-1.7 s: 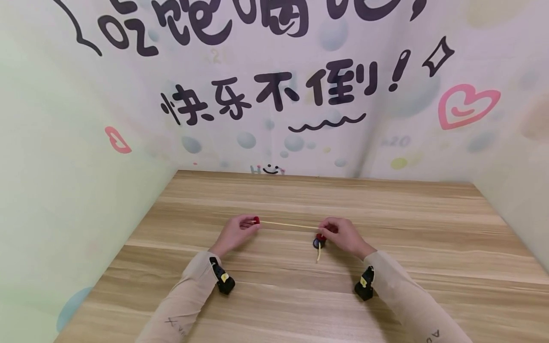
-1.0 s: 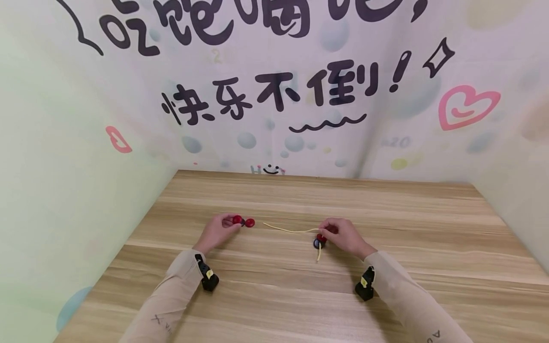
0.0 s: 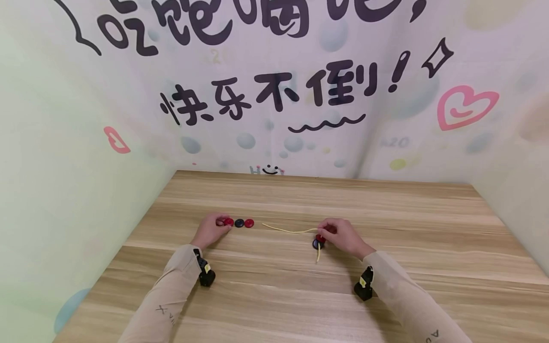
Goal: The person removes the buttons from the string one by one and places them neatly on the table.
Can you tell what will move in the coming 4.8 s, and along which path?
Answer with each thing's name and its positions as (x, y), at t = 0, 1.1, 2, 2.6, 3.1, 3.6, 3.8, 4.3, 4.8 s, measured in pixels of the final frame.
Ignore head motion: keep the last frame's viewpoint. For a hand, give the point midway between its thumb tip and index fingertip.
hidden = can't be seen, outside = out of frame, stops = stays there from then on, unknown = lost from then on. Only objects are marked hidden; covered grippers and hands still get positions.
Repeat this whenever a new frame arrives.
red button: (320, 238) (312, 239) (307, 240) stops
left hand: (229, 221) (263, 216) (301, 228) (301, 231) (303, 230) (300, 230) (297, 228) stops
right hand: (317, 231) (308, 230) (303, 229) (305, 232) (300, 242) (301, 240) (301, 237) (304, 241) (303, 244)

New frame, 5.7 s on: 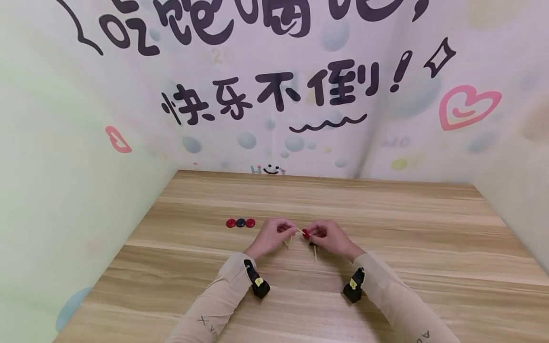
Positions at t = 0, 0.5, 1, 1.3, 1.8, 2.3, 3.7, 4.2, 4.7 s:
yellow string: (298, 231) (299, 232) (293, 249) (293, 247) (299, 229) (298, 227) (300, 236) stops
red button: (305, 233) (307, 234) (304, 232) (300, 231) (285, 224) (273, 220) (241, 214) (221, 216) (219, 221)
black button: (312, 243) (313, 242) (309, 241) (310, 241) (318, 241) (327, 244) (333, 244) stops
left hand: (296, 229) (296, 233) (304, 233) (302, 231) (287, 226) (276, 221) (244, 216) (224, 216) (221, 221)
right hand: (306, 236) (306, 234) (304, 232) (304, 232) (313, 233) (321, 235) (330, 234) stops

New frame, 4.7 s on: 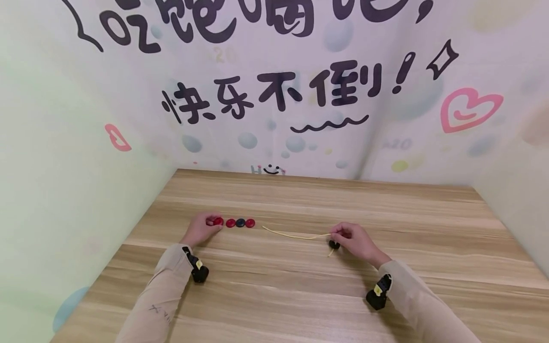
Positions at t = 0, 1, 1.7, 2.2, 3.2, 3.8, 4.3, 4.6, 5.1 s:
yellow string: (300, 237) (302, 238) (298, 236) (300, 236) (293, 243) (293, 241) (294, 240) (293, 240) (289, 247)
black button: (334, 245) (331, 244) (318, 242) (312, 241) (301, 241) (301, 240) (302, 240) (304, 239) (308, 235)
left hand: (220, 221) (223, 217) (265, 221) (297, 228) (301, 233) (300, 231) (301, 228) (299, 227) (293, 234)
right hand: (329, 236) (326, 235) (311, 233) (304, 232) (304, 233) (306, 244) (304, 243) (305, 242) (308, 234)

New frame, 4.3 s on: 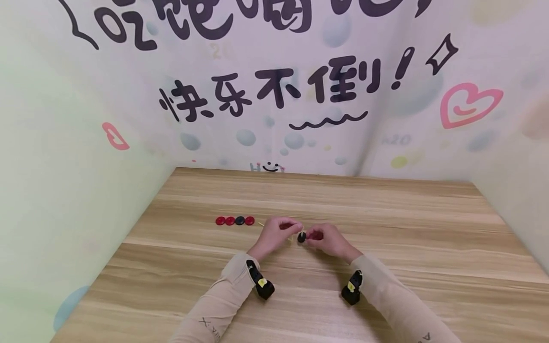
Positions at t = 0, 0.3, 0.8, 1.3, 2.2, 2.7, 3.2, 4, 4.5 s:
yellow string: (293, 237) (293, 237) (288, 245) (288, 251) (288, 250) (298, 228) (300, 227) (304, 229) (311, 232)
black button: (302, 237) (303, 236) (307, 232) (303, 231) (295, 229) (280, 223) (266, 220) (254, 220) (242, 216)
left hand: (301, 226) (299, 225) (293, 231) (300, 231) (298, 230) (282, 224) (268, 223) (255, 223) (244, 218)
right hand: (304, 241) (305, 239) (307, 231) (303, 229) (304, 231) (319, 232) (336, 234) (351, 237) (357, 235)

